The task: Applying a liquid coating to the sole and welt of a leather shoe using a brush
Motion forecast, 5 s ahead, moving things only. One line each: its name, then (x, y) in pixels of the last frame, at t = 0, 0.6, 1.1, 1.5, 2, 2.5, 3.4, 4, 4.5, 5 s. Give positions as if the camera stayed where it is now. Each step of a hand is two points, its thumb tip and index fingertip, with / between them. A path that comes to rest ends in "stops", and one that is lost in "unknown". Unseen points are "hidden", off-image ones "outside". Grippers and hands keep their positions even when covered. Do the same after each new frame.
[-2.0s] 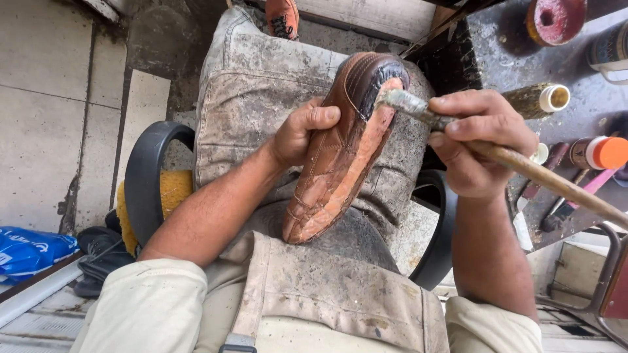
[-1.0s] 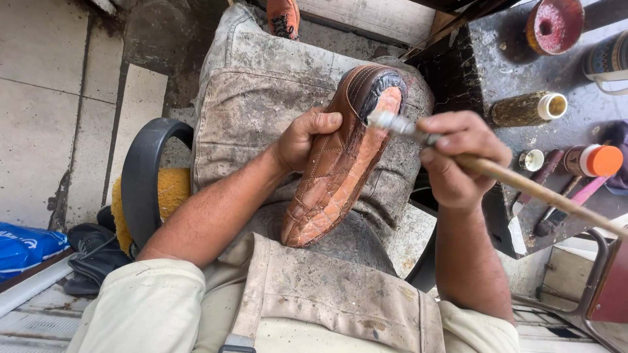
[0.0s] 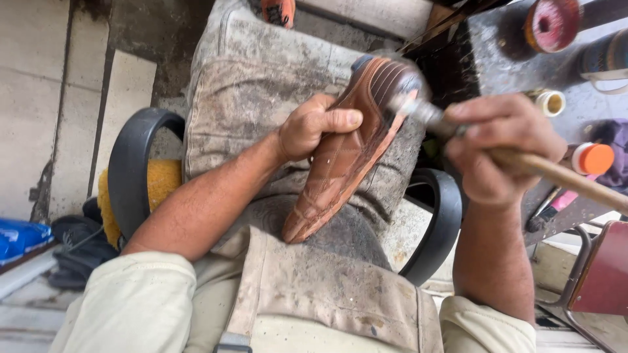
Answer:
brown leather shoe: (351, 149) (350, 152) (328, 116) (338, 115) (337, 110) (330, 108) (378, 56) (375, 62) (376, 71) (381, 79)
long wooden-handled brush: (515, 160) outside outside outside outside outside (507, 146) (502, 143) (511, 140) (494, 179)
left hand: (358, 116)/(368, 125) (332, 152)/(356, 105) (304, 118)/(344, 114) (320, 118)/(346, 76) (317, 114)/(348, 97) (324, 105)/(339, 69) (360, 75)/(365, 43) (364, 73)/(366, 48) (361, 80)/(365, 52) (365, 88)/(369, 60)
right hand: (455, 141)/(460, 142) outside (553, 94)/(564, 92) (613, 87)/(620, 92) outside outside (450, 134)/(479, 123) (452, 121)/(481, 118) (452, 131)/(482, 125) (432, 159)/(460, 155)

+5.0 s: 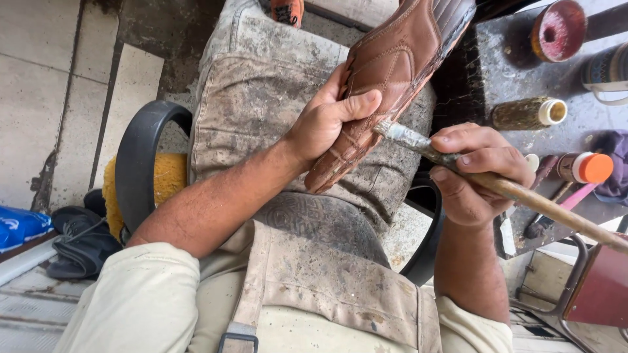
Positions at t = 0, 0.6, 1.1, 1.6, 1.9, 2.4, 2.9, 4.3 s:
brown leather shoe: (391, 86) (377, 87) (382, 96) (381, 99) (368, 91) (361, 83) (363, 86) (372, 105)
long wooden-handled brush: (500, 186) (482, 198) (528, 188) (519, 178) (479, 173) (448, 227) (463, 216) (490, 210)
left hand: (376, 94)/(379, 67) (378, 89)/(375, 60) (369, 100)/(375, 77) (369, 104)/(368, 84) (366, 97)/(363, 77) (365, 86)/(355, 61) (364, 92)/(356, 66) (360, 112)/(365, 83)
right hand: (440, 166)/(467, 162) (421, 180)/(438, 179) (450, 153)/(473, 153) (447, 159)/(469, 157) (421, 165)/(437, 166) (385, 198)/(397, 202) (400, 185)/(415, 185) (421, 180)/(436, 180)

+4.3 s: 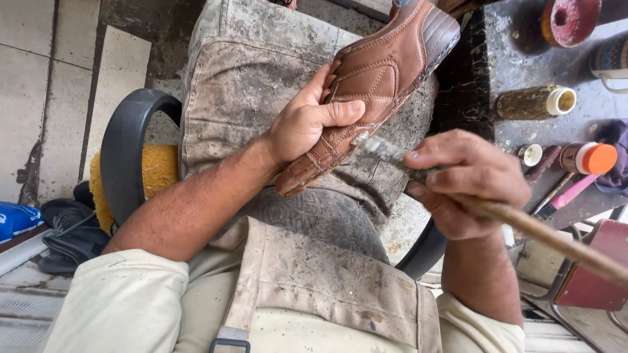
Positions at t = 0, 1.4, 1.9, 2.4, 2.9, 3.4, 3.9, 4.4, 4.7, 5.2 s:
brown leather shoe: (371, 96) (355, 114) (366, 94) (362, 75) (341, 88) (340, 88) (336, 87) (339, 90) (338, 92) (336, 95)
long wooden-handled brush: (496, 211) (560, 167) (464, 213) (462, 190) outside outside outside outside outside outside
left hand: (358, 104)/(363, 72) (343, 111)/(356, 84) (356, 94)/(361, 74) (353, 78)/(355, 59) (330, 85)/(346, 67) (335, 81)/(348, 68) (329, 76)/(337, 55) (334, 81)/(339, 54) (333, 83)/(338, 57) (331, 84)/(336, 61)
right hand: (422, 178)/(438, 179) (485, 119)/(509, 125) (391, 192)/(400, 191) (397, 172)/(422, 164) (579, 160)/(573, 151) (602, 99)/(607, 91) (611, 90)/outside (597, 80)/(627, 75) outside outside

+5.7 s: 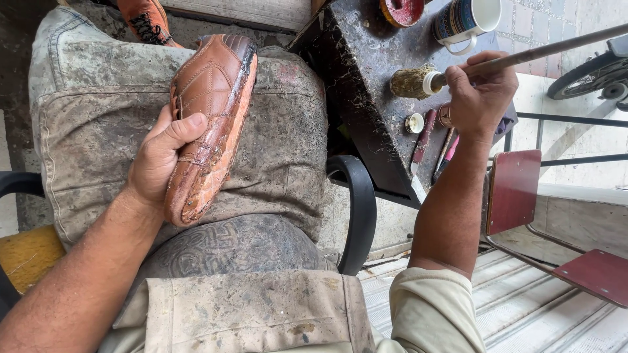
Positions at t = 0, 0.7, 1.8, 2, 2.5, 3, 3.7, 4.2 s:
brown leather shoe: (212, 127) (216, 129) (421, 49) (436, 46) (429, 48) (374, 32) (252, 72) (241, 75)
long wooden-handled brush: (525, 56) (525, 59) (538, 64) (548, 72) (552, 92) (498, 125) (401, 181) (400, 139)
open glue jar: (415, 82) (420, 73) (439, 74) (446, 75) (440, 78) (419, 76) stops
left hand: (198, 121)/(203, 96) (205, 121)/(209, 92) (422, 61)/(412, 28) (434, 56)/(428, 25) (426, 56)/(425, 20) (378, 45)/(373, 14) (254, 69)/(238, 52) (247, 77)/(210, 35)
right hand: (451, 66)/(469, 60) (482, 56)/(491, 58) (462, 67)/(476, 62) (455, 72)/(471, 65) (537, 76)/(546, 82) (512, 101)/(479, 117) (349, 181)/(370, 166) (365, 138)/(375, 127)

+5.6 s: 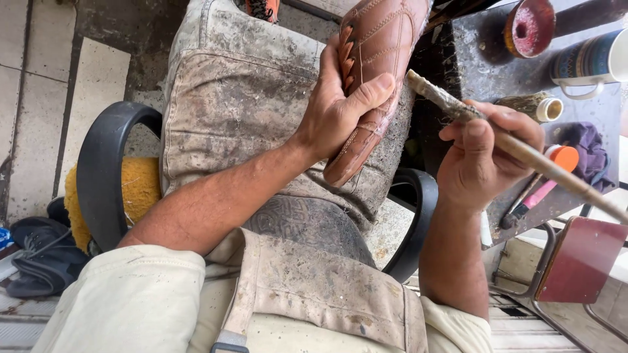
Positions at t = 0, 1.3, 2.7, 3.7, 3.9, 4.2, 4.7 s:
brown leather shoe: (378, 76) (362, 73) (368, 118) (377, 104) (376, 106) (360, 136) (330, 136)
long wooden-handled brush: (520, 150) (491, 211) (549, 225) (438, 268) (458, 237) (541, 192) outside
left hand: (385, 80)/(364, 40) (374, 72)/(338, 36) (341, 130)/(363, 79) (362, 112)/(365, 68) (364, 113)/(366, 68) (354, 110)/(374, 142) (315, 84)/(349, 101)
right hand: (481, 127)/(498, 125) (432, 201)/(450, 200) (493, 175)/(502, 179) (394, 233)/(395, 237) (416, 210)/(422, 216) (492, 151)/(512, 158) (625, 126)/(625, 121)

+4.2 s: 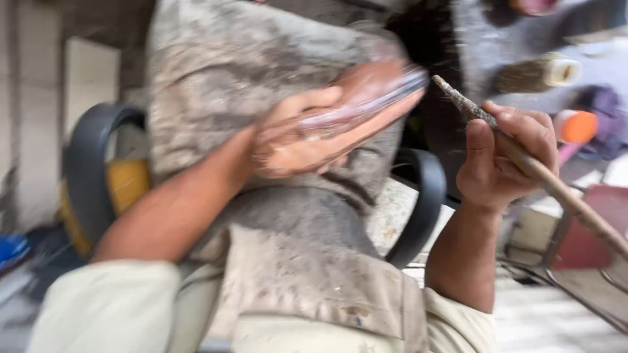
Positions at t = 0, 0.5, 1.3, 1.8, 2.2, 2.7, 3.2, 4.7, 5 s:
brown leather shoe: (341, 123) (310, 126) (320, 103) (323, 88) (335, 82) (337, 77) (310, 79) (346, 115) (357, 117)
long wooden-handled brush: (535, 169) outside outside outside outside outside hidden (543, 163) (554, 184)
left hand: (331, 95)/(357, 128) (286, 72)/(328, 86) (316, 71)/(347, 73) (311, 136)/(342, 106) (326, 138)/(325, 29) (342, 137)/(331, 30) (331, 138)/(310, 24) (344, 152)/(354, 64) (344, 185)/(355, 77)
right hand: (480, 128)/(502, 134) outside (575, 54)/(594, 52) outside outside/(617, 102) (615, 105)/(620, 110) outside (469, 157)/(509, 139) (470, 170)/(509, 158)

